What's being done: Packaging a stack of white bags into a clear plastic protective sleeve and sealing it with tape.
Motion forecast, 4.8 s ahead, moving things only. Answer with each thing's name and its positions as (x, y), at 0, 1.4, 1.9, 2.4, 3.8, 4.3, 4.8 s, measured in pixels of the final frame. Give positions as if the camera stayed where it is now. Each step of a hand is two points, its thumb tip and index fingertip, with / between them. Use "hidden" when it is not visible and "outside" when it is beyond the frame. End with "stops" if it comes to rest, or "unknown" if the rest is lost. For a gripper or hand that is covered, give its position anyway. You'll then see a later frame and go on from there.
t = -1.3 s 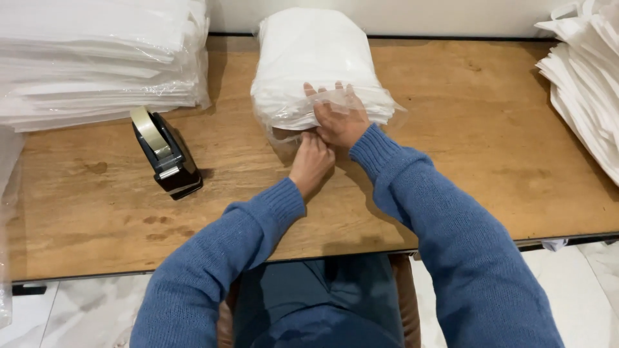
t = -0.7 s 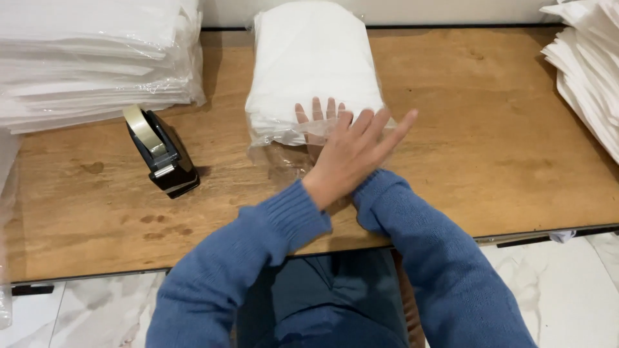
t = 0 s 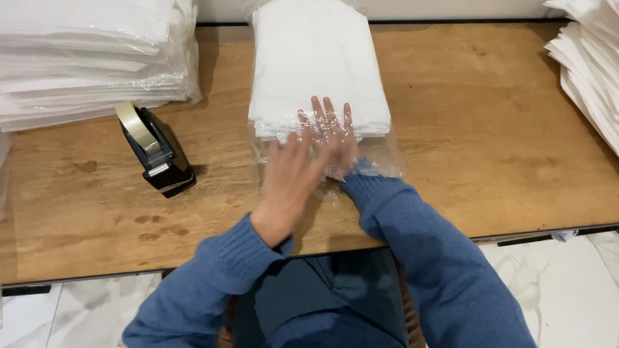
stack of white bags in clear plastic sleeve: (317, 72) (319, 89) (317, 91) (318, 92) (316, 98) (319, 95) (320, 94)
left hand: (312, 168)/(347, 135) (313, 194)/(321, 175) (322, 197)/(324, 195) (318, 183)/(318, 180) (289, 187)/(299, 178) (300, 174)/(297, 177) (289, 197)/(286, 182)
right hand: (350, 140)/(333, 113) (359, 178)/(349, 173) (340, 190)/(331, 191) (341, 183)/(335, 174) (365, 186)/(361, 179) (351, 176)/(350, 175) (370, 186)/(357, 172)

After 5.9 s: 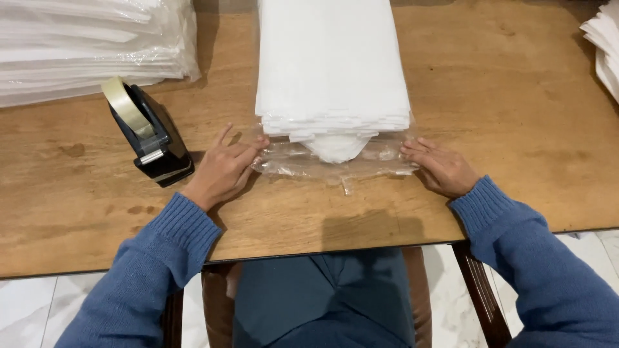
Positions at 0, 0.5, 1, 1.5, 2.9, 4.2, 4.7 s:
stack of white bags in clear plastic sleeve: (331, 72) (331, 67) (334, 56) (332, 62) (327, 53) stops
left hand: (261, 158)/(258, 157) (253, 120)/(248, 140) (245, 103)/(251, 115) (246, 77)/(251, 106) (340, 93)/(325, 96) (335, 83)/(324, 81) (345, 101)/(333, 88)
right hand: (414, 161)/(406, 155) (429, 112)/(418, 126) (459, 94)/(451, 93) (441, 82)/(431, 87) (422, 99)/(414, 104) (340, 94)/(345, 95) (342, 86)/(350, 96)

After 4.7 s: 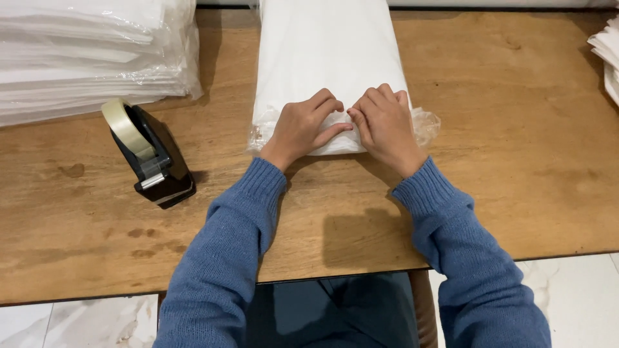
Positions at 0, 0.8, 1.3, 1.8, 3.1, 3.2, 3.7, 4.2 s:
left hand: (352, 124)/(339, 111) (347, 119)/(336, 121) (349, 114)/(333, 122) stops
right hand: (349, 109)/(357, 118) (413, 104)/(411, 103) (403, 93)/(417, 83) (152, 173)/(168, 165) (174, 188)/(177, 189) (173, 191)/(177, 193) (191, 195)/(195, 201) (257, 189)/(260, 188)

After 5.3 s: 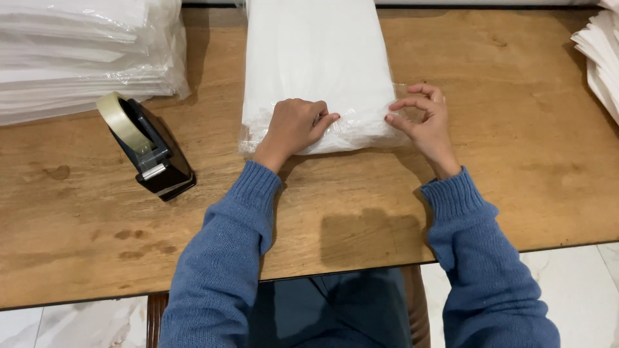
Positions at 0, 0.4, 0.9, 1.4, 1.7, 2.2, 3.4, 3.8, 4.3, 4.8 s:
strip of clear tape: (399, 108) (398, 107) (399, 106) (386, 109) (382, 104) (386, 93) hidden hidden hidden hidden
left hand: (335, 116)/(321, 122) (336, 115)/(322, 123) (335, 116)/(321, 123) (336, 114)/(321, 123) (335, 115)/(321, 123) (336, 115)/(322, 122) (371, 115)/(361, 123) (332, 163)/(320, 142) (312, 157)/(306, 142) (289, 145)/(281, 147)
right hand: (385, 117)/(392, 106) (383, 116)/(402, 89) (383, 116)/(389, 104) (375, 107)/(396, 94) (372, 100)/(388, 96) (374, 83)/(388, 85) (368, 81)/(369, 101) (367, 73)/(369, 97) (328, 129)/(338, 127) (334, 129)/(345, 123)

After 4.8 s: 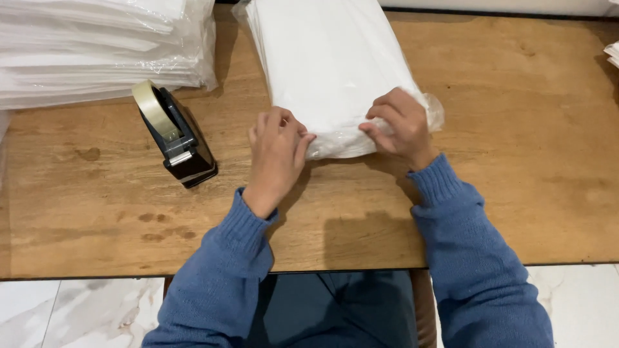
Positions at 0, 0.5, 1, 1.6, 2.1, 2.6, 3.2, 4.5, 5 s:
stack of white bags in clear plastic sleeve: (337, 73) (333, 74) (341, 78) (348, 81) (343, 80) (342, 84) (351, 86) (347, 80) (343, 81)
strip of clear tape: hidden hidden hidden hidden hidden (192, 173) (203, 164) (349, 134) (353, 122)
left hand: (311, 138)/(303, 140) (299, 119)/(298, 125) (334, 131)/(321, 141) (349, 131)/(329, 138) (347, 130)/(328, 137) (345, 131)/(327, 138) (350, 130)/(331, 136) (341, 123)/(332, 135) (339, 123)/(332, 135)
right hand: (357, 124)/(368, 120) (391, 90)/(408, 105) (418, 84)/(431, 98) (184, 151)/(195, 148) (177, 144)/(177, 145) (192, 176)/(196, 176) (207, 169)/(210, 173) (347, 133)/(352, 132) (350, 128)/(359, 110)

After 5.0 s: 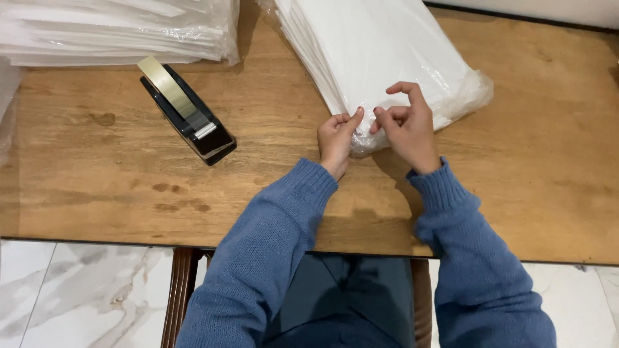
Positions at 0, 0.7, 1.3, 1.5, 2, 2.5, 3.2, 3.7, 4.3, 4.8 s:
strip of clear tape: (381, 106) (390, 102) (372, 82) hidden hidden hidden hidden hidden hidden hidden
strip of clear tape: hidden hidden hidden hidden hidden hidden (202, 143) (218, 151) (465, 108) (431, 115)
left hand: (363, 107)/(354, 120) (361, 109)/(352, 119) (359, 110)/(354, 120) (355, 108)/(352, 119) (353, 113)/(348, 116) (207, 152)/(152, 122) (211, 149)/(183, 114) (211, 148)/(203, 125) (405, 136)/(397, 108) (415, 109)/(406, 111)
right hand: (377, 112)/(388, 94) (388, 108)/(395, 89) (377, 77)/(378, 53) (370, 78)/(364, 48) (374, 51)/(365, 28) (193, 112)/(204, 115) (204, 150)/(204, 153) (221, 158)/(224, 162) (457, 119)/(459, 97) (429, 126)/(427, 107)

